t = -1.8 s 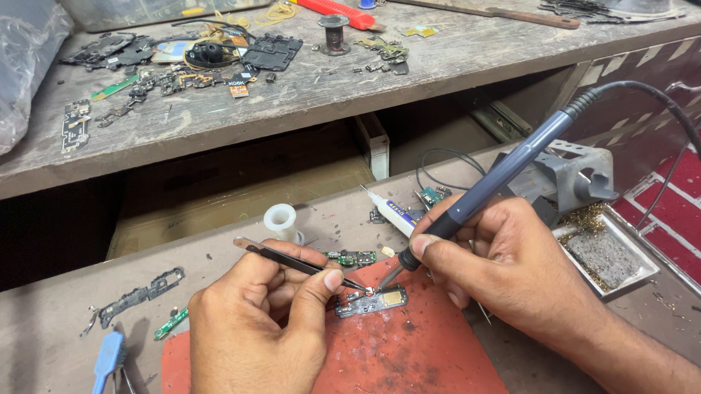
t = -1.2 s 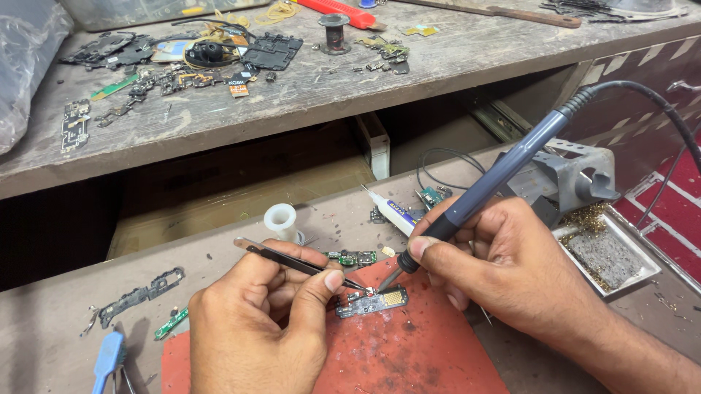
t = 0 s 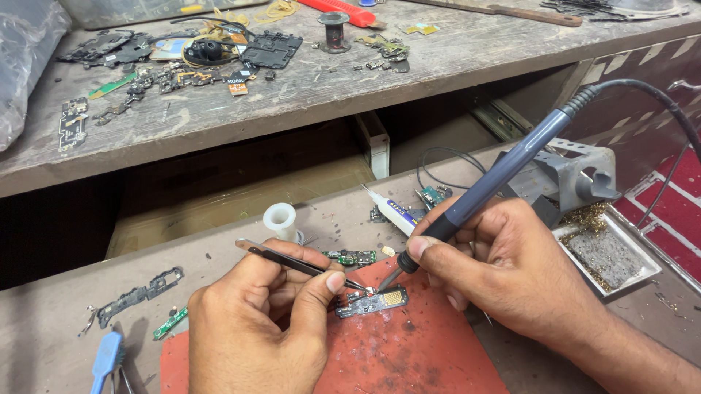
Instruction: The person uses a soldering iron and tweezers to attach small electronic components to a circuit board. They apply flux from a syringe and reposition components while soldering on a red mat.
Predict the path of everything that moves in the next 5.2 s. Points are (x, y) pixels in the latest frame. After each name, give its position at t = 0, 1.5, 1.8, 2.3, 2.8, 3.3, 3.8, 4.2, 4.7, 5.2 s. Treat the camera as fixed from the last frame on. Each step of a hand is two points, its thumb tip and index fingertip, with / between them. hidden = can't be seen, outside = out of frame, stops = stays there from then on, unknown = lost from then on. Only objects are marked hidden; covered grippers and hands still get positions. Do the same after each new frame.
blue soldering iron: (489, 182) (492, 185) (491, 185) (489, 183) (487, 193) (481, 197) (483, 191) stops
black tweezers: (299, 265) (297, 264) (298, 262) (299, 263) (303, 264) (305, 260) (304, 262) (304, 260) (306, 261) (288, 247)
left hand: (328, 274)/(327, 269) (325, 275)/(325, 271) (328, 274)/(325, 271) (330, 273)/(327, 271) (332, 274)/(330, 278) (333, 273)/(334, 274) (333, 273)/(333, 272) (332, 273)/(332, 273) (335, 273)/(332, 274) (320, 259)/(317, 255)
right hand: (419, 250)/(415, 249) (419, 248)/(415, 247) (419, 246)/(416, 247) (420, 249)/(415, 254) (420, 248)/(410, 254) (426, 245)/(425, 261) (421, 244)/(417, 257) (423, 243)/(416, 252) stops

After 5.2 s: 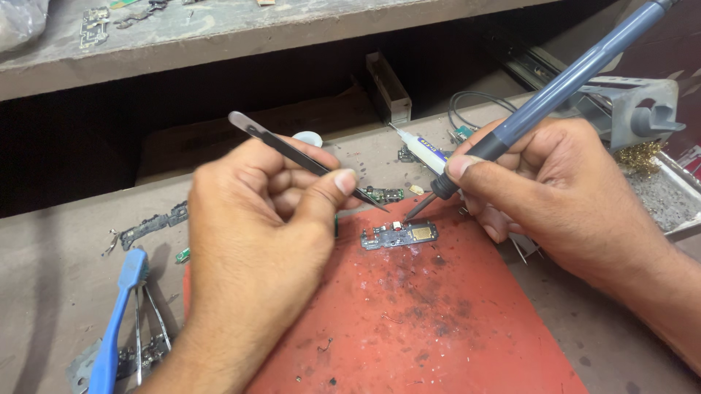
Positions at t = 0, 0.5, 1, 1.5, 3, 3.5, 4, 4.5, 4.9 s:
black tweezers: (308, 163) (322, 175) stops
left hand: (342, 179)/(339, 173) (354, 190)/(351, 188) (353, 192)/(353, 192) stops
right hand: (463, 168)/(451, 180) (460, 168)/(449, 181) (458, 168)/(446, 181) (458, 169)/(451, 177) (461, 165)/(452, 182) (463, 166)/(453, 178) (464, 163)/(456, 182) (464, 166)/(466, 190) (465, 167)/(457, 181)

